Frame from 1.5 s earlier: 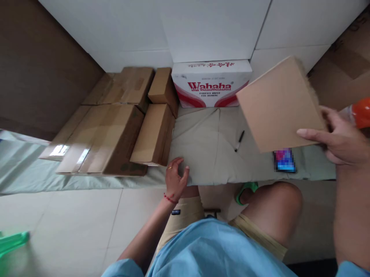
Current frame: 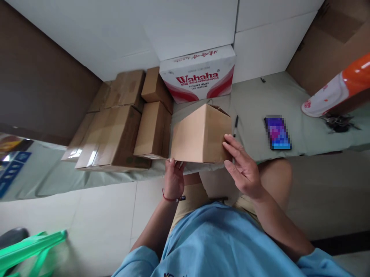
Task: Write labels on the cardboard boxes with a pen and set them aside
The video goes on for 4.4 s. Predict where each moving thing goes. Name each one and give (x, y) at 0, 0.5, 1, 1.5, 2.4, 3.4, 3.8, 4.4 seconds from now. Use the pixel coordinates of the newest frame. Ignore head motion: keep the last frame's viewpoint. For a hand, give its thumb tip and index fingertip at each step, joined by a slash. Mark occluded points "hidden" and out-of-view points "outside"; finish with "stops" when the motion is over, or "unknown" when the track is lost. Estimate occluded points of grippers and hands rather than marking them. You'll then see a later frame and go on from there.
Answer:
plain cardboard box with torn corner: (202, 135) (216, 147) (218, 164) (220, 144) (215, 172) (195, 157) (215, 157) (209, 160)
left hand: (171, 159)/(174, 161) (189, 170)/(182, 158) (208, 203)/(210, 188) (188, 172)/(180, 161) (191, 187)/(191, 171) (165, 168)/(174, 159) (191, 193)/(178, 160) (167, 192)/(166, 169)
right hand: (225, 163)/(223, 144) (257, 152)/(242, 150) unknown

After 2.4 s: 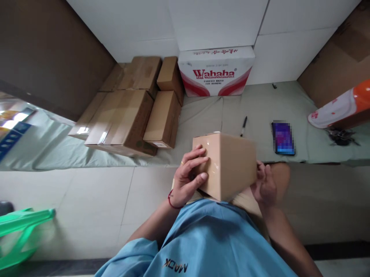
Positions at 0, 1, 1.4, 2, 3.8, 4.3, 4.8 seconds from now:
plain cardboard box with torn corner: (224, 165) (207, 149) (227, 151) (222, 152) (221, 145) (218, 151) (228, 150)
left hand: (205, 175)/(204, 160) (175, 155)/(182, 149) (201, 181)/(193, 148) (180, 176)/(181, 154) (195, 165)/(186, 150) (220, 196)/(226, 172) (229, 182)/(235, 165)
right hand: (266, 164)/(253, 161) (229, 185)/(242, 152) (270, 160)/(255, 154) (249, 165)/(251, 158) (238, 179)/(243, 160) unknown

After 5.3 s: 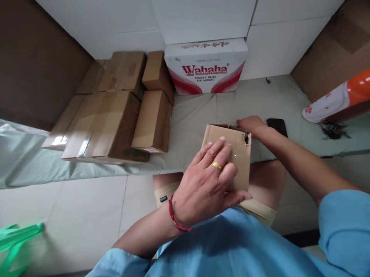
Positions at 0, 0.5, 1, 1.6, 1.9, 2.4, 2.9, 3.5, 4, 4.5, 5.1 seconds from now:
black and clear pen: (256, 120) (286, 116) (288, 120) (290, 120) (287, 120) (288, 124) stops
left hand: (252, 196)/(233, 169) (257, 201)/(245, 156) (259, 207)/(252, 156) stops
right hand: (240, 128)/(240, 127) (271, 121)/(270, 122) (260, 124)/(256, 131) (262, 124)/(258, 133) (259, 125)/(256, 133) (258, 125)/(255, 133) (257, 126)/(255, 135) (258, 126)/(256, 135) (257, 124)/(254, 132) (255, 127)/(252, 135) (257, 128)/(253, 137)

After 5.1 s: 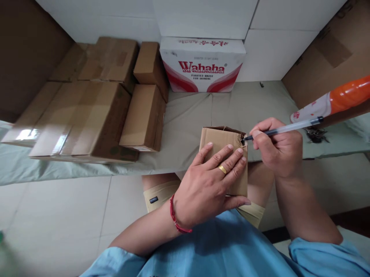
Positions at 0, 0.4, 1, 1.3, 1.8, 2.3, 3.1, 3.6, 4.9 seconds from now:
plain cardboard box with torn corner: (224, 162) (224, 162) (224, 162) (224, 162) (224, 162) (223, 161) (224, 161) (222, 159) (232, 147)
black and clear pen: (283, 129) (283, 130) (282, 131) (284, 131) (282, 134) (283, 135) (250, 134) (242, 134) (248, 135)
black smartphone: hidden hidden hidden hidden hidden hidden (270, 139) (270, 139) (279, 141)
left hand: (255, 206)/(248, 159) (254, 205)/(248, 159) (255, 206)/(248, 159) (255, 205)/(248, 160) (254, 205)/(249, 160) (255, 204)/(246, 161) (254, 201)/(246, 162) (244, 191)/(244, 161) (252, 181)/(248, 167)

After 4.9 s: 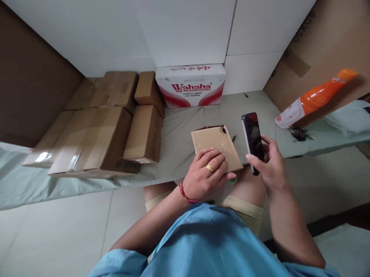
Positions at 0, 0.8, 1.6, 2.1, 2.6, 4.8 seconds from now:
plain cardboard box with torn corner: (217, 150) (208, 143) (216, 151) (218, 152) (223, 149) hidden
black smartphone: (253, 142) (237, 150) (257, 142) (252, 142) (256, 145) (256, 145)
left hand: (236, 177)/(231, 165) (216, 171)/(229, 164) (222, 179)/(203, 152) (211, 180)/(196, 154) (207, 183)/(205, 155) unknown
right hand: (245, 153)/(257, 137) (225, 166)/(249, 140) (250, 149)/(265, 145) (249, 149)/(258, 143) (229, 173)/(224, 162) (236, 157)/(232, 160)

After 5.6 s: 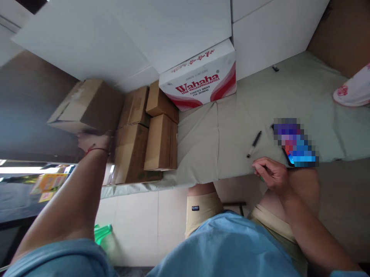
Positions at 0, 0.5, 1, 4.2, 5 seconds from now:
narrow taped cardboard box with white label: (161, 142) (161, 142) (161, 143) (224, 142) (236, 133)

